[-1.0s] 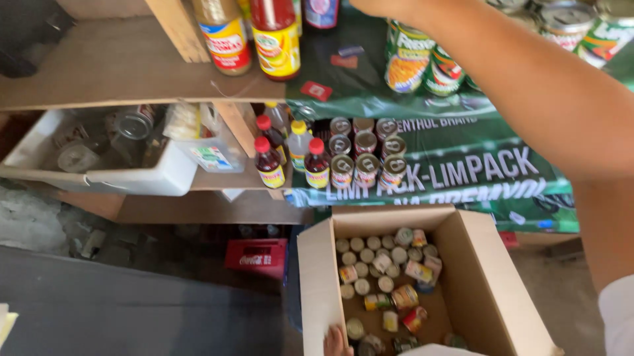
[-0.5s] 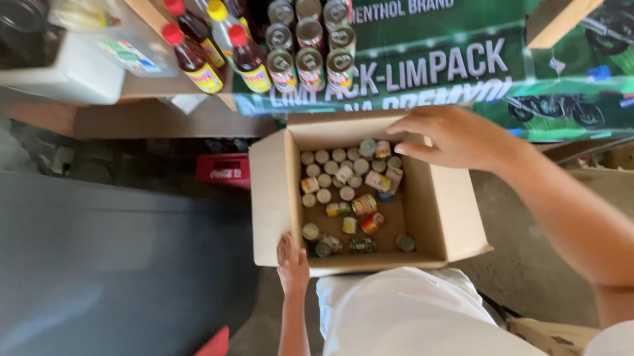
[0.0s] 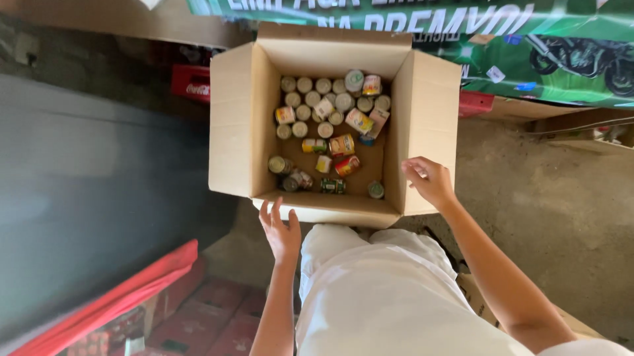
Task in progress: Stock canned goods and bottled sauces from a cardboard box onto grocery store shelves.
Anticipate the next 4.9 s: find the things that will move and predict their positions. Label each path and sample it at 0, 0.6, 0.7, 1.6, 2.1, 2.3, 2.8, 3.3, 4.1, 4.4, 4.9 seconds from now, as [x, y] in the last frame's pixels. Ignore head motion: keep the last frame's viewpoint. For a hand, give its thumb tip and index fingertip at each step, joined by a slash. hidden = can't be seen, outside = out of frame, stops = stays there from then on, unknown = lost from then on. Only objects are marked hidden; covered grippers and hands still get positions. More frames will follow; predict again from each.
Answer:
yellow and red relish can: [342, 145] [342, 145] [342, 145] [346, 163] [345, 168] [344, 169] [368, 181] [424, 158] outside outside outside
left hand: [292, 211]/[277, 198] [333, 187]/[330, 178] [344, 175]/[333, 162] [355, 166]/[328, 160] [341, 168]/[328, 168] [337, 172]/[330, 174] [361, 192]/[349, 181] [383, 171]/[383, 166] [378, 199]/[366, 195] [365, 203]/[353, 200] [356, 205]/[347, 203]
right hand: [402, 172]/[400, 166] [394, 168]/[392, 164] [396, 169]/[393, 164] [399, 180]/[397, 170] [399, 179]/[396, 170] [397, 176]/[395, 170] [361, 199]/[372, 160] [431, 172]/[444, 136] outside outside outside

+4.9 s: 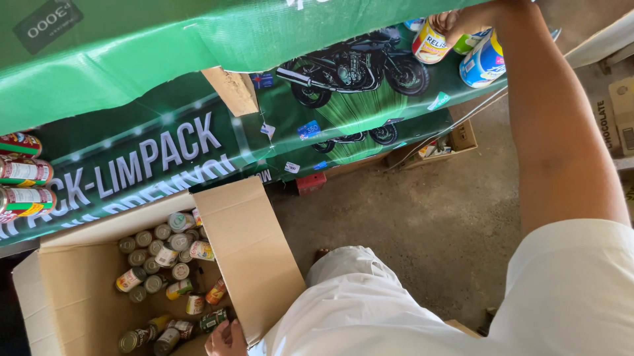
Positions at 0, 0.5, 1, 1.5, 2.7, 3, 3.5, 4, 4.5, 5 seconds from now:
blue and white Angel cream carton pack: [202, 251] [202, 251] [202, 251] [202, 251] [221, 229] [219, 232] [205, 262] [221, 292] [303, 288] [446, 145]
left hand: [236, 320]/[228, 322] [243, 315]/[230, 317] [274, 301]/[247, 304] [270, 300]/[253, 295] [242, 222]/[236, 219] [245, 234]/[226, 225] [216, 276]/[195, 267] [232, 320]/[201, 302] [292, 309]/[265, 282] [282, 293]/[266, 277]
right hand: [449, 48]/[453, 27] [445, 42]/[451, 23] [423, 132]/[418, 131] [383, 275]/[383, 272] [407, 320]/[408, 316] [404, 312]/[405, 309] [380, 281]/[377, 277] [306, 248]/[299, 243] [332, 261]/[320, 247] [453, 143]/[451, 103]

